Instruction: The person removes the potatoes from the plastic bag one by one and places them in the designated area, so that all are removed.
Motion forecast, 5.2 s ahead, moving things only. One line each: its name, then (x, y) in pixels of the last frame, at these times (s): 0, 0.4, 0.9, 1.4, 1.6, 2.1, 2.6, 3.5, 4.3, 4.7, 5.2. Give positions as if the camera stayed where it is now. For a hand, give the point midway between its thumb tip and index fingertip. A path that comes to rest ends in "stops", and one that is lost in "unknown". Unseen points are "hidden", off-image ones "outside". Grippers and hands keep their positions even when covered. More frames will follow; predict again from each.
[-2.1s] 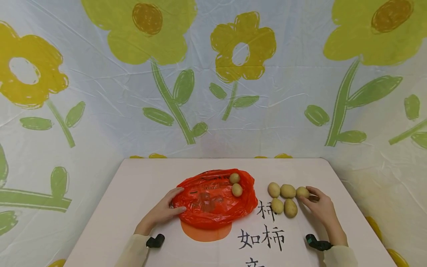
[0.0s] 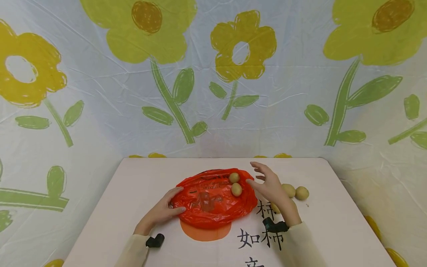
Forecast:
small yellow potato: (236, 190) (236, 190) (236, 189) (229, 187) (226, 186) (222, 186) (216, 187) (209, 192) (210, 193) (212, 185) (220, 178)
right hand: (250, 173) (233, 177) (231, 186) (226, 187) (223, 188) (220, 189) (215, 187) (207, 194) (208, 194) (212, 188) (220, 180)

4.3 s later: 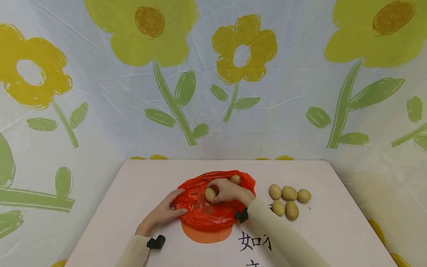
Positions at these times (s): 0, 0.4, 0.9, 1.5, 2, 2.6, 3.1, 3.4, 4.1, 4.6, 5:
small yellow potato: (211, 194) (214, 187) (221, 179) (237, 177) (255, 178) (278, 190) (288, 194) (295, 197) (303, 205) (305, 210) (305, 211)
right hand: (210, 196) (213, 189) (221, 181) (238, 178) (257, 180) (280, 191) (289, 195) (296, 199) (306, 207) (308, 212) (308, 214)

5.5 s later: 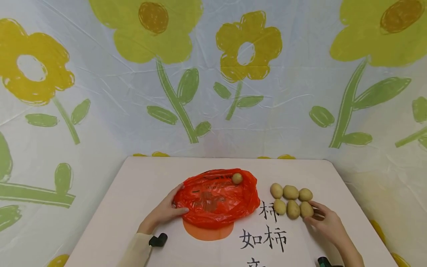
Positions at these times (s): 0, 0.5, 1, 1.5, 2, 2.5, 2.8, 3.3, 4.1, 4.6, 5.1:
small yellow potato: (238, 178) (238, 178) (238, 178) (238, 178) (238, 178) (238, 178) (238, 178) (237, 177) (238, 179) (226, 187) (224, 186)
right hand: (309, 213) (308, 211) (308, 208) (302, 195) (274, 185) (247, 177) (236, 173) (232, 175) (239, 179) (230, 185) (224, 188)

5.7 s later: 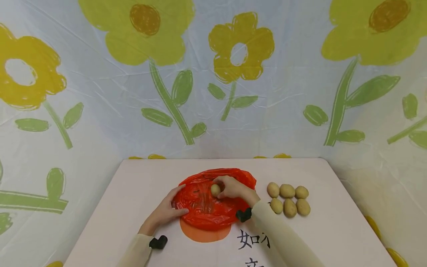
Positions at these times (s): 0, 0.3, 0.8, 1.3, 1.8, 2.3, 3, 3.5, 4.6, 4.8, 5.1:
small yellow potato: (216, 190) (208, 191) (208, 191) (208, 190) (213, 180) (225, 172) (253, 168) (266, 172) (298, 176) (301, 177) (305, 178)
right hand: (215, 191) (212, 193) (207, 193) (207, 192) (213, 182) (226, 173) (254, 168) (269, 172) (300, 177) (304, 178) (309, 178)

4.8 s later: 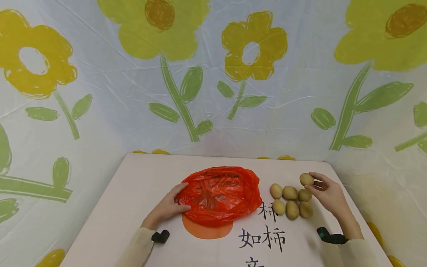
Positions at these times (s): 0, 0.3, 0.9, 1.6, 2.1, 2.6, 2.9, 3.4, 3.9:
small yellow potato: (306, 179) (311, 180) (316, 187) (322, 193) (321, 196) (319, 197) stops
right hand: (309, 181) (315, 181) (319, 188) (326, 195) (324, 198) (322, 198) stops

